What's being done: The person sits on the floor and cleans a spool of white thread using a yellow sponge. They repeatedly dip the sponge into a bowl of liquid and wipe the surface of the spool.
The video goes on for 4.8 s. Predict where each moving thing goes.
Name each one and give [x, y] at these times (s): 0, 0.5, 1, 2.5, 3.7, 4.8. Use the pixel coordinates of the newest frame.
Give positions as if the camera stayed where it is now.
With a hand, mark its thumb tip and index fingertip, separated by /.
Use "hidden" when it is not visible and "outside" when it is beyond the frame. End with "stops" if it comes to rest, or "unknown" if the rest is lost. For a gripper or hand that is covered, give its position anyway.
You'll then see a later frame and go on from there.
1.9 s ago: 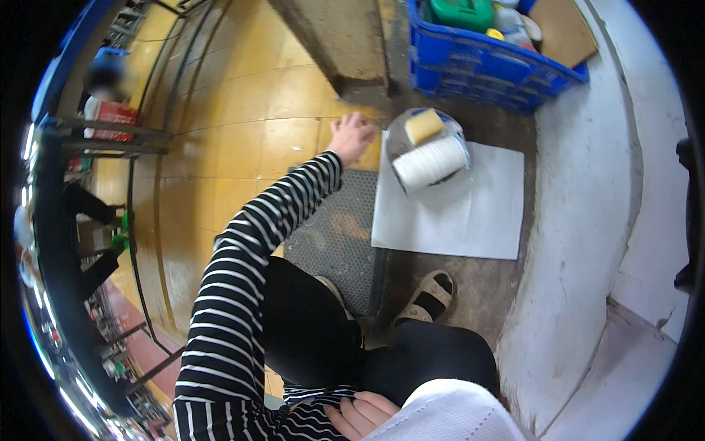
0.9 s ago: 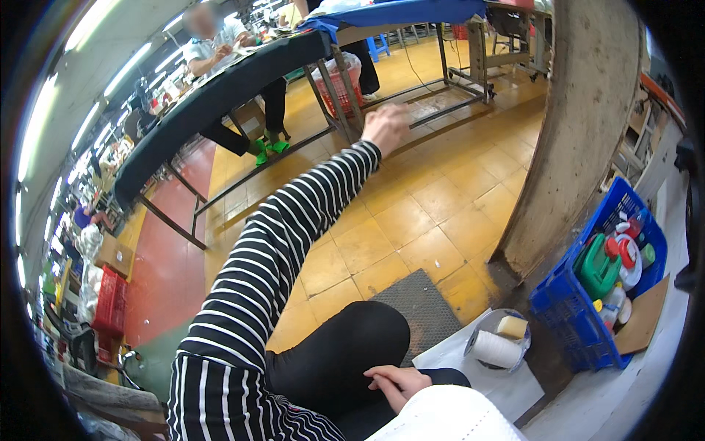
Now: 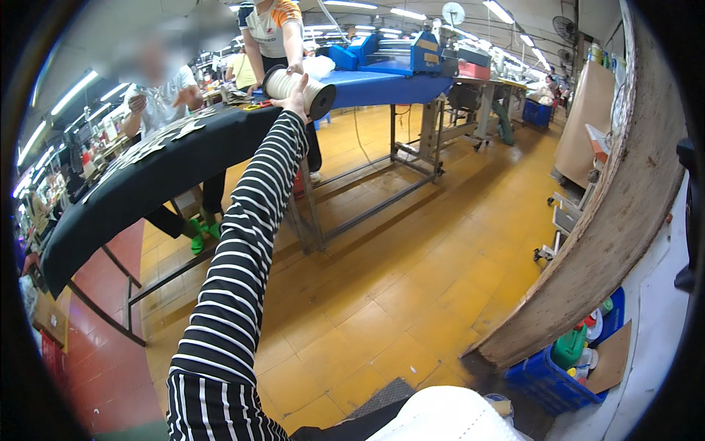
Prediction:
cream-white thread spool with black ends: [298, 92] [319, 160] [457, 385] [487, 414] [447, 417] outside
left hand: [303, 70]/[286, 96] [305, 159]/[326, 158] [439, 382]/[471, 378] [475, 416]/[497, 397] [431, 407]/[474, 401] [451, 440]/[454, 434]
right hand: [535, 419]/[535, 414] outside/[547, 438] outside/[544, 440] [533, 389]/[527, 385] [476, 410]/[472, 408] [486, 428]/[491, 418]

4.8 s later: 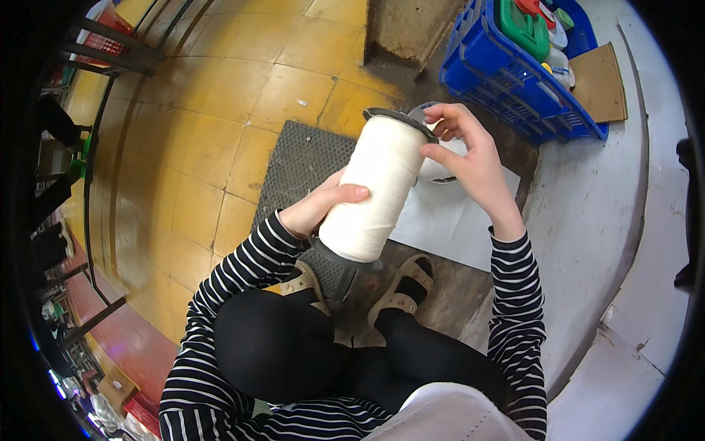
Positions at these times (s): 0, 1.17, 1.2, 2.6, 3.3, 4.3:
cream-white thread spool with black ends: [374, 187] [357, 216] [357, 211] [351, 206] [326, 176] [348, 199]
left hand: [366, 187]/[384, 173] [365, 221]/[363, 187] [366, 222]/[362, 186] [361, 221]/[343, 178] [322, 187]/[327, 158] [336, 211]/[352, 177]
right hand: [429, 150]/[430, 126] [558, 114]/[551, 113] [573, 115]/[567, 114] [396, 159]/[394, 157] [546, 125]/[556, 106] [416, 140]/[406, 139]

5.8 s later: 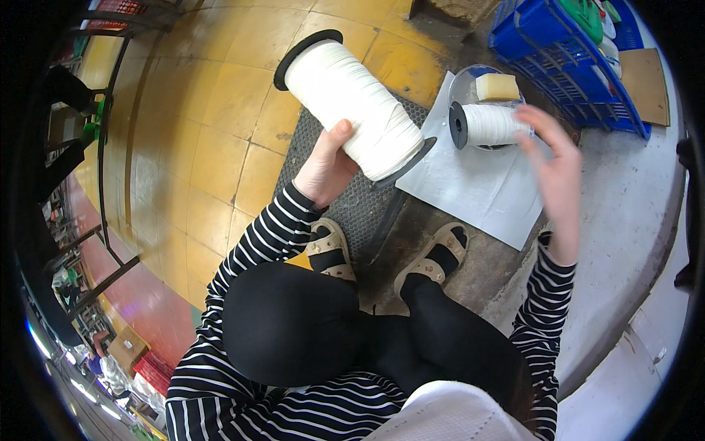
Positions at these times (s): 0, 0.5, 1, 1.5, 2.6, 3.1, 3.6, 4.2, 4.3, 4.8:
cream-white thread spool with black ends: [354, 108] [359, 111] [359, 111] [360, 117] [405, 135] [526, 127] [523, 142] [587, 151] [588, 157] [577, 191]
left hand: [342, 119]/[365, 107] [383, 126]/[362, 101] [395, 133]/[362, 98] [385, 133]/[366, 104] [420, 152]/[390, 105] [437, 186]/[443, 147] [418, 177]/[428, 171] [343, 241]/[370, 224] [351, 221]/[387, 186] [418, 192]/[439, 169]
right hand: [520, 136]/[521, 112] [407, 187]/[394, 179] [402, 189]/[402, 177] [443, 185]/[460, 177] [414, 186]/[427, 115] [509, 168]/[522, 117] [486, 180]/[523, 132] [583, 178]/[582, 129] [590, 194]/[581, 124] [602, 203]/[568, 143]

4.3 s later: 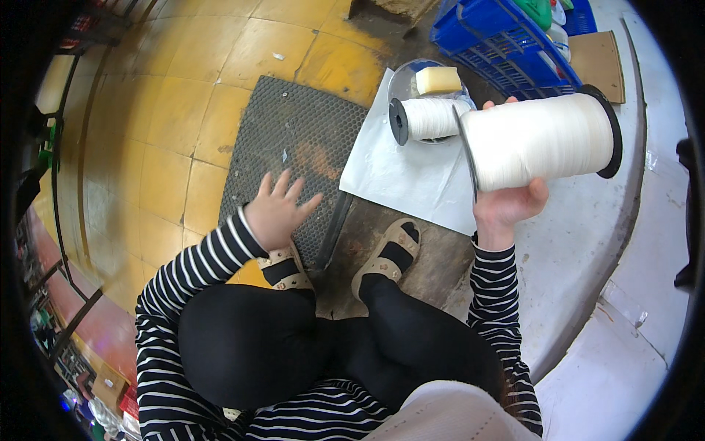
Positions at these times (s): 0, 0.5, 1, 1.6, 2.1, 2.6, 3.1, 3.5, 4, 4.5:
cream-white thread spool with black ends: [536, 140] [527, 175] [509, 187] [291, 200] [294, 205] [92, 83] stops
white thread spool with one pale blue end: [430, 119] [430, 119] [430, 119] [430, 119] [430, 119] [430, 119] [437, 118] [437, 118] [430, 136] [494, 172]
left hand: [298, 229]/[331, 190] [359, 194]/[379, 167] [372, 167]/[385, 151] [278, 180]/[296, 182] [310, 205]/[281, 175] [385, 110]/[379, 125] [400, 102]/[393, 118] [402, 102]/[389, 116] [401, 110]/[389, 124] [530, 127]/[498, 132]
right hand: [542, 176]/[528, 108] [556, 184]/[514, 128] [545, 190]/[471, 139] [474, 124]/[482, 101] [482, 117]/[484, 114] [591, 414]/[583, 415] [578, 412]/[569, 402] [627, 260]/[621, 242] [473, 135]/[456, 150] [509, 209]/[498, 198]

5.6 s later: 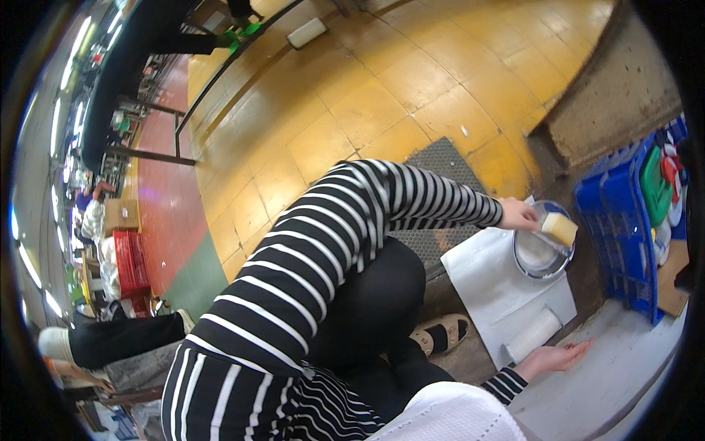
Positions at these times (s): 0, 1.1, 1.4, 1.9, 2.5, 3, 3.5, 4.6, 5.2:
cream-white thread spool with black ends: [307, 33] [307, 33] [307, 33] [307, 33] [316, 33] [322, 26] [305, 70] [410, 212] [475, 279]
yellow sponge: [559, 229] [559, 229] [559, 229] [559, 229] [559, 229] [559, 229] [559, 229] [558, 226] [538, 258]
left hand: [536, 231]/[532, 221] [331, 84]/[332, 85] [316, 64]/[316, 67] [287, 27]/[282, 36] [303, 43]/[305, 45] [318, 27]/[319, 24] [287, 67]/[295, 72] [400, 228]/[407, 205] [454, 289]/[467, 260]
right hand: [585, 347]/[593, 337] [485, 46]/[487, 51] [362, 69]/[377, 60] [352, 94]/[362, 77] [343, 94]/[355, 79] [334, 82]/[346, 68] [343, 77]/[351, 70] [558, 236]/[563, 218] [536, 260]/[547, 257]

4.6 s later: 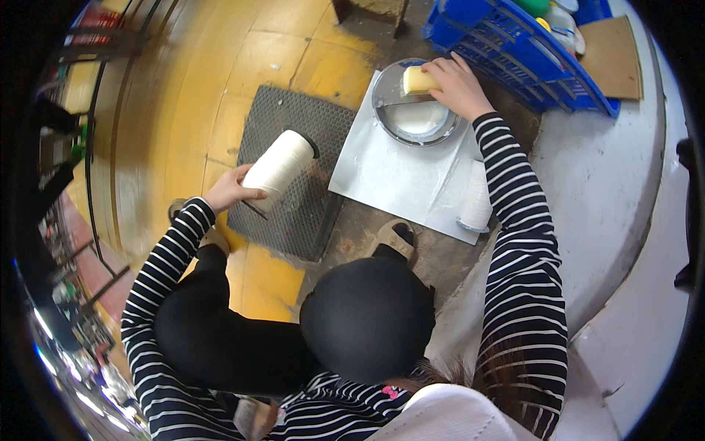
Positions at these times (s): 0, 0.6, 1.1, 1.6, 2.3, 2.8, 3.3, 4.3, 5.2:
cream-white thread spool with black ends: [278, 171] [375, 183] [388, 173] [379, 167] [380, 173] [387, 179] [396, 167] [387, 168] [386, 164]
yellow sponge: [421, 79] [428, 122] [423, 120] [388, 177] [399, 180] [423, 116] [420, 117] [427, 176] [402, 162]
left hand: [265, 197]/[265, 170] [358, 209]/[356, 172] [371, 188]/[369, 146] [356, 167]/[362, 171] [358, 174]/[363, 173] [368, 166]/[370, 177] [373, 165]/[372, 167] [367, 156]/[371, 169] [368, 163]/[374, 166]
right hand: [432, 88]/[425, 68] [428, 125]/[439, 114] [422, 125]/[431, 111] [397, 191]/[385, 171] [407, 193]/[393, 176] [425, 127]/[425, 111] [424, 127]/[421, 111] [432, 190]/[420, 171] [408, 173]/[395, 160]

